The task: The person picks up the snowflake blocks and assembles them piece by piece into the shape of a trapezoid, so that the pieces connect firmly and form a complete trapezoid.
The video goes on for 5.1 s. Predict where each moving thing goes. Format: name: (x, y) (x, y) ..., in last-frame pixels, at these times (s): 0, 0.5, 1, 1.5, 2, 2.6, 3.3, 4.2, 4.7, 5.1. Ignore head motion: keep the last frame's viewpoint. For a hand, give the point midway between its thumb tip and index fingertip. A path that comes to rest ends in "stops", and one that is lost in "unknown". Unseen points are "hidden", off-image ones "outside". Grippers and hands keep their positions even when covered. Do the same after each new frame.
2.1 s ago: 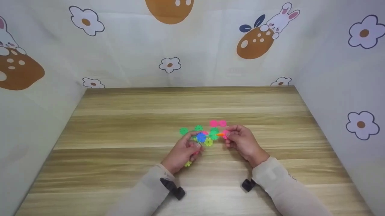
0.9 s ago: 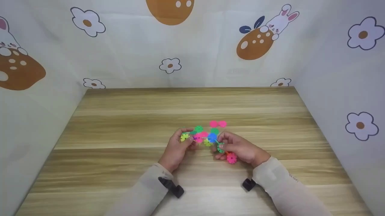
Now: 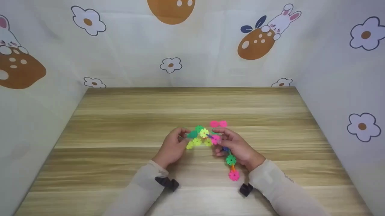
yellow snowflake block: (208, 142) (208, 142) (208, 142) (206, 151) (204, 153) (202, 133) (202, 132) (203, 133) (207, 128) (206, 129)
pink snowflake block: (205, 134) (205, 134) (205, 134) (205, 142) (205, 142) (205, 142) (205, 142) (205, 142) (205, 143) (203, 148)
left hand: (187, 138) (199, 146) (206, 144) (202, 153) (199, 154) (197, 135) (199, 135) (201, 135) (202, 144) (199, 149)
right hand: (212, 138) (216, 134) (213, 133) (212, 135) (212, 137) (213, 135) (212, 136) (212, 137) (217, 132) (216, 133)

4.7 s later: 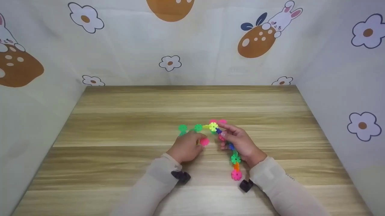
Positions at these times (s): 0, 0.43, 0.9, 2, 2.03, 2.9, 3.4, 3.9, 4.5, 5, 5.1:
pink snowflake block: (204, 142) (203, 147) (201, 147) (198, 133) (198, 133) (200, 130) stops
yellow snowflake block: hidden hidden hidden (196, 144) (196, 144) (197, 143) (196, 145) (192, 133) (192, 129) stops
left hand: (202, 143) (199, 148) (198, 147) (195, 132) (195, 132) (194, 144) (193, 147) (191, 135) (192, 131) stops

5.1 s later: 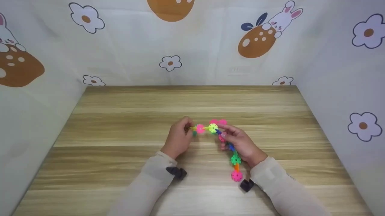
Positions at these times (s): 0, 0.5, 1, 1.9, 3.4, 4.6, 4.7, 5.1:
teal snowflake block: hidden hidden hidden hidden (184, 135) (185, 129) (185, 125) (187, 126)
left hand: (190, 130) (190, 131) (190, 132) (182, 132) (183, 138) (182, 131) (183, 126) (184, 126)

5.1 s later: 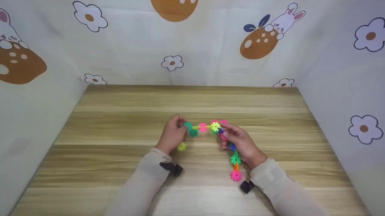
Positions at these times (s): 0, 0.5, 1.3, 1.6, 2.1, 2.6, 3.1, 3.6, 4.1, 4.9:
teal snowflake block: (188, 126) (187, 125) (188, 125) (189, 126) (191, 124) (191, 123) (190, 123) (189, 121) (189, 121) (190, 118)
yellow snowflake block: (182, 146) (182, 146) (182, 146) (182, 146) (182, 148) (187, 140) (191, 129) (190, 126) stops
left hand: (185, 126) (184, 124) (186, 125) (187, 126) (179, 142) (183, 143) (188, 134) (187, 132) (188, 131) (192, 126)

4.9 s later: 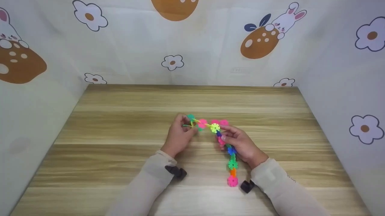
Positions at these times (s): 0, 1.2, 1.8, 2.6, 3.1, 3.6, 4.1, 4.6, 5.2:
green snowflake block: (186, 126) (186, 126) (185, 129) (190, 139) (197, 136) stops
left hand: (192, 125) (193, 122) (185, 129) (186, 138) (190, 125) stops

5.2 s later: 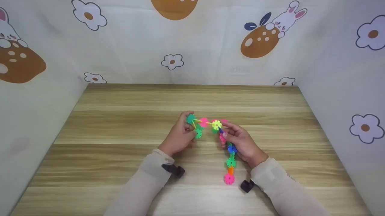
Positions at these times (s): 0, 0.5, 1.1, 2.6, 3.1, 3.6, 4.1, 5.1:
multicolored snowflake block chain: (223, 139) (222, 139) (222, 140) (222, 140) (222, 140) (222, 140) (222, 140) (224, 165)
yellow snowflake block: (210, 123) (210, 123) (209, 123) (209, 124) (210, 124) (210, 124) (211, 123) (222, 144)
pink snowflake block: (203, 122) (203, 121) (203, 122) (203, 122) (203, 122) (204, 121) (204, 120) (218, 138)
yellow snowflake block: (197, 120) (197, 119) (197, 119) (196, 119) (196, 119) (198, 118) (199, 117) (216, 132)
teal snowflake block: (190, 119) (190, 117) (190, 117) (190, 118) (190, 117) (191, 116) (193, 114) (213, 126)
yellow snowflake block: (194, 125) (193, 123) (193, 123) (193, 124) (193, 123) (194, 122) (195, 120) (211, 131)
green snowflake block: (198, 133) (197, 130) (197, 131) (196, 131) (196, 131) (198, 130) (198, 127) (209, 139)
left hand: (192, 123) (191, 121) (190, 121) (190, 124) (190, 124) (190, 121) (190, 122) (206, 135)

